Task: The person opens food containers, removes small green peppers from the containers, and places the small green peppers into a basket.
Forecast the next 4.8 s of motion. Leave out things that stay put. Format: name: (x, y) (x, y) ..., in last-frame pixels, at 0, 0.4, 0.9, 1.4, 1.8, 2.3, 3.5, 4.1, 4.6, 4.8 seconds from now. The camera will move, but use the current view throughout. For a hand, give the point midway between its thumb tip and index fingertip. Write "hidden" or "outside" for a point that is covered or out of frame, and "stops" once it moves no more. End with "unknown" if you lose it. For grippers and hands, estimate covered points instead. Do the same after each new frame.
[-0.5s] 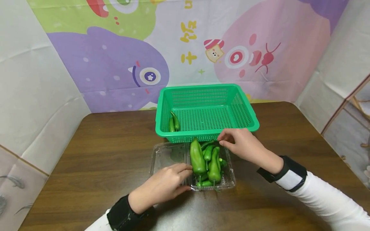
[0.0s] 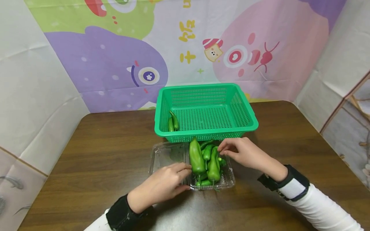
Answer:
slender green pepper with curved stem: (223, 164) (223, 164) (223, 164) (222, 164) (221, 164) (221, 164) (219, 141) (211, 118) (201, 105) (196, 100)
right hand: (218, 151) (219, 158) (217, 163) (218, 163) (215, 161) (215, 156) (214, 132) (207, 110) (196, 96) (191, 93)

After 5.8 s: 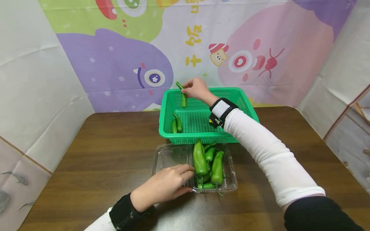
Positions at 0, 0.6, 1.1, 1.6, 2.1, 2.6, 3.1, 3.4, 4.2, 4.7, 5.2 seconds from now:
slender green pepper with curved stem: (184, 97) (187, 109) (188, 119) (186, 124) stops
right hand: (180, 91) (184, 103) (185, 114) (182, 114) (182, 118) (182, 122) (182, 122) (181, 122) (182, 114) (186, 106) (195, 102)

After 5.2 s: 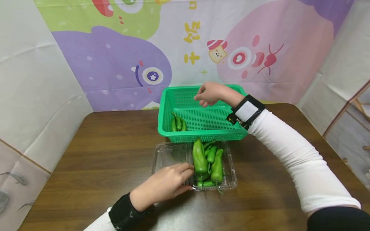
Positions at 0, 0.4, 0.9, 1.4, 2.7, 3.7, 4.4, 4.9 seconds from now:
plump light green pepper: (217, 168) (217, 168) (217, 168) (217, 168) (218, 167) (219, 166) (221, 162) (226, 159)
right hand: (194, 100) (196, 108) (200, 124) (210, 141) (213, 164) (214, 161) (217, 159) (219, 152)

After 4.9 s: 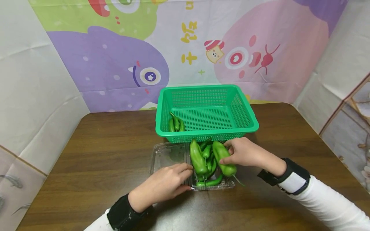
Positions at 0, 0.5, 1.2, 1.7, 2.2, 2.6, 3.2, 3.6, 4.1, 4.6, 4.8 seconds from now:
plump light green pepper: (224, 159) (224, 154) (223, 152) (217, 139) (210, 125) (205, 115) (198, 105) (194, 100) (194, 101) (193, 106) (193, 107)
right hand: (217, 152) (219, 148) (218, 146) (214, 134) (207, 121) (203, 112) (195, 102) (191, 101) (192, 102) (192, 104) (191, 105)

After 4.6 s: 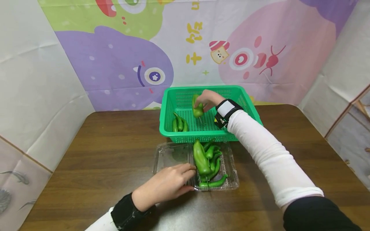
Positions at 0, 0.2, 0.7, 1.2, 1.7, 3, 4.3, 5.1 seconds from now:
plump light green pepper: (197, 107) (197, 108) (194, 112) (193, 118) (192, 121) stops
right hand: (195, 104) (194, 105) (191, 110) (190, 114) (189, 115) (190, 115) (195, 106) (202, 99)

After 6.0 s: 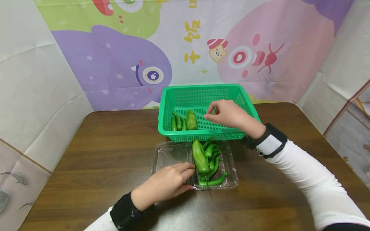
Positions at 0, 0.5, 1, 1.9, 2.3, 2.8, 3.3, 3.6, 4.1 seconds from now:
small tapered green pepper: (209, 151) (209, 151) (209, 151) (209, 151) (210, 153) (215, 158) stops
right hand: (203, 118) (208, 133) (211, 147) (209, 150) (208, 152) (212, 158) (213, 159) (211, 156) (212, 154)

